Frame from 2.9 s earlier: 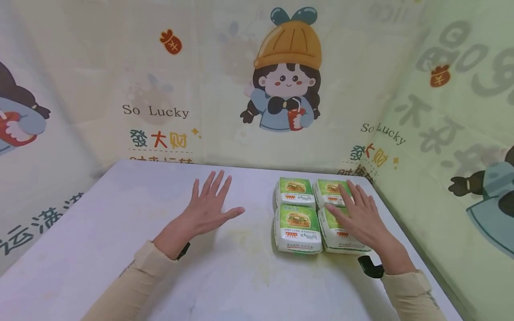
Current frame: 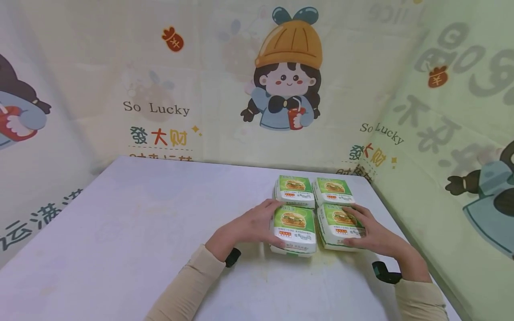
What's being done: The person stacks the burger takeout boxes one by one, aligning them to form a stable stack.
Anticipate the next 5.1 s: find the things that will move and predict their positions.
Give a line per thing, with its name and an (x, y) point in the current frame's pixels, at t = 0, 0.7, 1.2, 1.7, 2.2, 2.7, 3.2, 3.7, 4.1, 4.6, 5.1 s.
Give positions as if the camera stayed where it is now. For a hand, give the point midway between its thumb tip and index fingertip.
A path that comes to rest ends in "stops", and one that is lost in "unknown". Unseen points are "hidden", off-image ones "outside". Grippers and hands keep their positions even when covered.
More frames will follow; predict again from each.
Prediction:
green and white burger box: (293, 229) (280, 214) (262, 207) (249, 203) (242, 203) (236, 205) (229, 209) stops
green and white burger box: (342, 226) (342, 226) (342, 227) (342, 226) (343, 227) (343, 227) (340, 225) (337, 219) (328, 213) (318, 208) (307, 205)
left hand: (286, 225) (271, 212) (251, 205) (237, 200) (230, 201) stops
right hand: (345, 225) (346, 225) (345, 226) (346, 225) (347, 226) (349, 225) (347, 224) (344, 217) (335, 211) (323, 207) (313, 203)

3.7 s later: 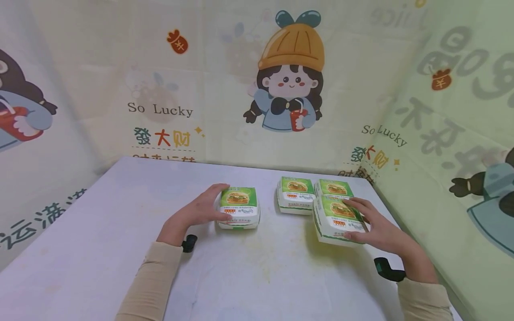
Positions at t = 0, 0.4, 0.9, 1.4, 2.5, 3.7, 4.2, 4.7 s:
green and white burger box: (339, 220) (330, 214) (320, 209) (310, 206) (278, 197) (255, 197) (248, 193) (242, 192)
right hand: (346, 218) (337, 212) (325, 208) (315, 204) (280, 197) (260, 194) (257, 191) (252, 193)

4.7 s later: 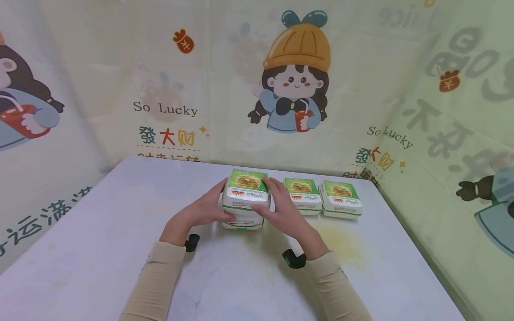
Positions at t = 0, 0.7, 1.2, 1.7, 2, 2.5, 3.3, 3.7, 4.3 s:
left hand: (235, 199) (234, 185) stops
right hand: (257, 193) (257, 194) (260, 194) (287, 188) (305, 187) (323, 188) (342, 193) (341, 197) (343, 202)

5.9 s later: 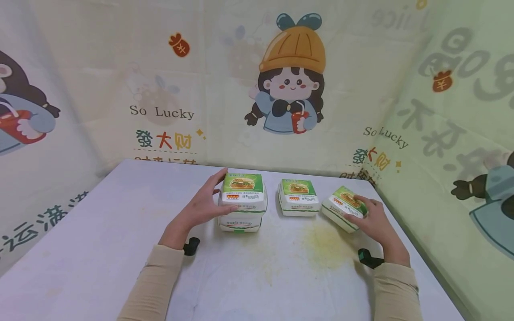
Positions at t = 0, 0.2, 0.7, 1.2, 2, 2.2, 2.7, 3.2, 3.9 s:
green and white burger box: (345, 209) (347, 207) (347, 199) (341, 194) (326, 185) (322, 184) (314, 181) (304, 180) (289, 177)
right hand: (352, 208) (354, 205) (357, 198) (352, 193) (336, 184) (332, 182) (323, 180) (312, 179) (297, 178)

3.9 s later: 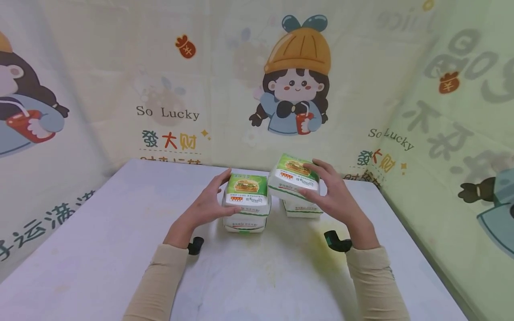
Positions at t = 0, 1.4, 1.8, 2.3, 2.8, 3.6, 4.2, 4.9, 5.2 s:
green and white burger box: (294, 178) (256, 177) (250, 176) stops
green and white burger box: (301, 208) (301, 208) (301, 208) (301, 208) (301, 208) (301, 208) (299, 196) stops
left hand: (234, 190) (235, 190) (237, 190) (235, 187) (231, 181) (234, 175) stops
right hand: (302, 179) (264, 177) (256, 178) (258, 181) (274, 179) (309, 183) (305, 194) (305, 200) (305, 200)

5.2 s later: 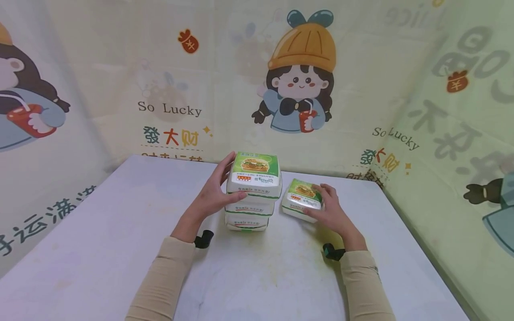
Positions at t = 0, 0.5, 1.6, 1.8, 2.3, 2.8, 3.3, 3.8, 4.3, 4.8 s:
green and white burger box: (302, 200) (303, 200) (305, 199) (305, 198) (308, 189) (312, 181) (313, 177) (313, 172) (311, 163) (302, 154)
right hand: (308, 199) (310, 201) (311, 200) (311, 197) (315, 189) (320, 180) (322, 175) (323, 169) (322, 161) (314, 150)

